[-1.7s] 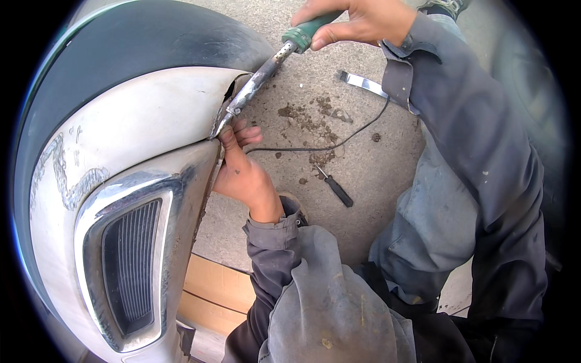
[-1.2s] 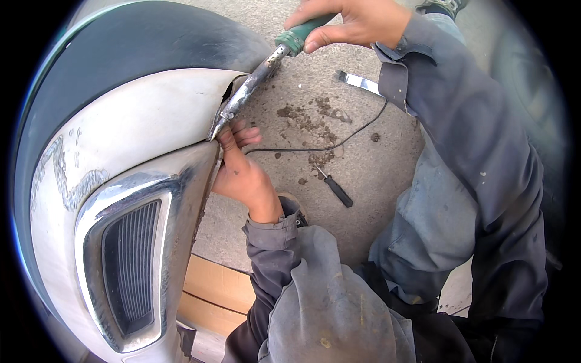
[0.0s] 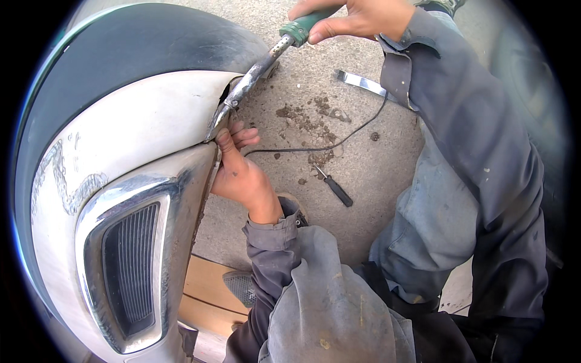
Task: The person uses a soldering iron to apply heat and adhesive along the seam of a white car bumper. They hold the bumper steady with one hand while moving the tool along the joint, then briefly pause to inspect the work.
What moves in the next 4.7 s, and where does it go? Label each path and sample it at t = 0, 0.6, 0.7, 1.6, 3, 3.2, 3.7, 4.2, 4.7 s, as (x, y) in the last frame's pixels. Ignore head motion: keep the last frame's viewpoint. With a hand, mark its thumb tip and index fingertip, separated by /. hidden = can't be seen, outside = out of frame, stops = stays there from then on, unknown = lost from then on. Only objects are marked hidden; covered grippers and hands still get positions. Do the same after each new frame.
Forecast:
green-handled soldering iron: (277, 51) (282, 41) (290, 34) (299, 57) (336, 52) (358, 47) (296, 137) (285, 147) (338, 120)
left hand: (221, 126)/(215, 122) (220, 127)/(215, 124) (222, 126)/(218, 121) (218, 128)/(219, 122) (222, 130)/(218, 124) (223, 128)/(223, 122) (211, 141)/(217, 137) (208, 147)/(215, 139) (213, 148)/(213, 142)
right hand: (301, 47)/(286, 22) (308, 39)/(292, 16) (314, 34)/(299, 12) (324, 51)/(307, 28) (362, 48)/(349, 27) (388, 63)/(376, 48) (319, 173)/(309, 166) (315, 178)/(307, 173) (368, 148)/(373, 148)

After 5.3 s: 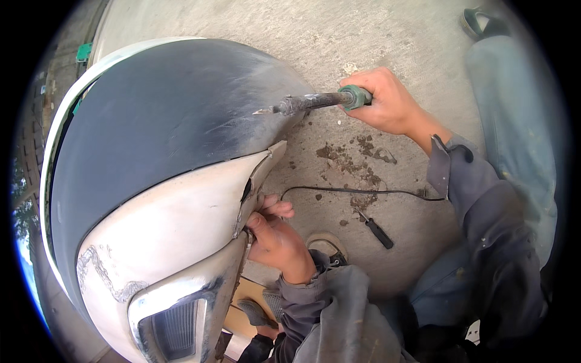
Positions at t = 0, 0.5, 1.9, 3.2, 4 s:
green-handled soldering iron: (332, 99) (327, 133) (320, 126) stops
right hand: (342, 111)/(352, 105) (329, 113)/(339, 107) (331, 109)/(335, 107) (326, 110)/(331, 111) (328, 112)/(330, 111)

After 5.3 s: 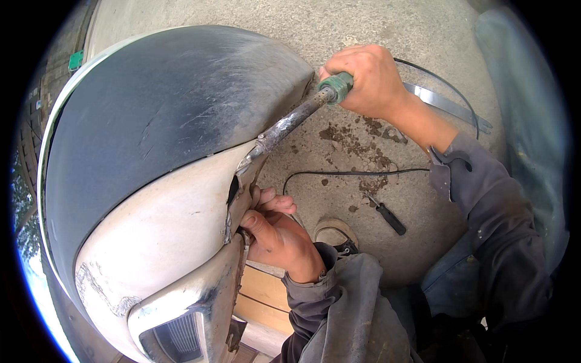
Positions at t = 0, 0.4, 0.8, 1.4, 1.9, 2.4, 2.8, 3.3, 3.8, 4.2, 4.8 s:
green-handled soldering iron: (317, 103) (317, 102) (318, 101) (321, 118) (319, 102) (323, 97) (322, 98) (320, 101) stops
right hand: (326, 82)/(330, 81) (327, 82)/(331, 79) (328, 80)/(330, 79) (322, 89)/(340, 93) (328, 83)/(331, 81) (330, 73)/(334, 73) (330, 72)/(336, 74) (327, 81)/(331, 77) stops

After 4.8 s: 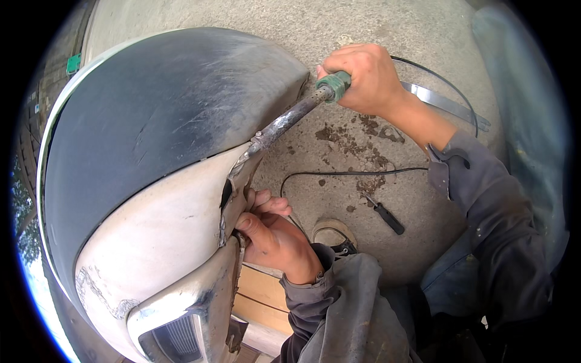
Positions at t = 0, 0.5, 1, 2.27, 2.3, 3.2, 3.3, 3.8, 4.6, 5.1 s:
right hand: (325, 78)/(328, 79) (326, 77)/(331, 80) (327, 77)/(333, 77) (326, 82)/(337, 86) (327, 82)/(338, 87) (324, 88)/(334, 90) (323, 88)/(335, 90) (322, 89)/(334, 90) (328, 93)/(331, 93) (324, 100)/(331, 100)

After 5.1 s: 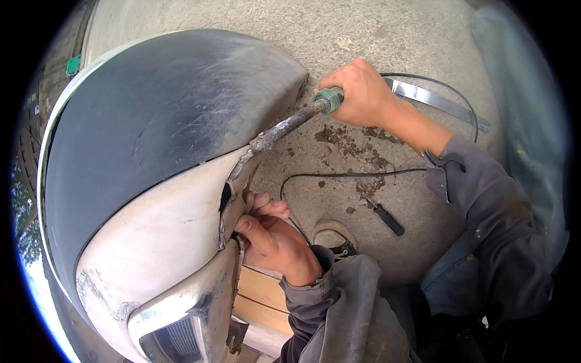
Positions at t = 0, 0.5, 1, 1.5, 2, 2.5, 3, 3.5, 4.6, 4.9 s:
right hand: (324, 101)/(330, 101) (321, 90)/(333, 91) (323, 91)/(325, 92) (312, 88)/(334, 93) (320, 92)/(320, 88) (325, 85)/(324, 84) (323, 90)/(337, 90) (319, 103)/(321, 98) (325, 104)/(329, 104) (326, 104)/(332, 104)

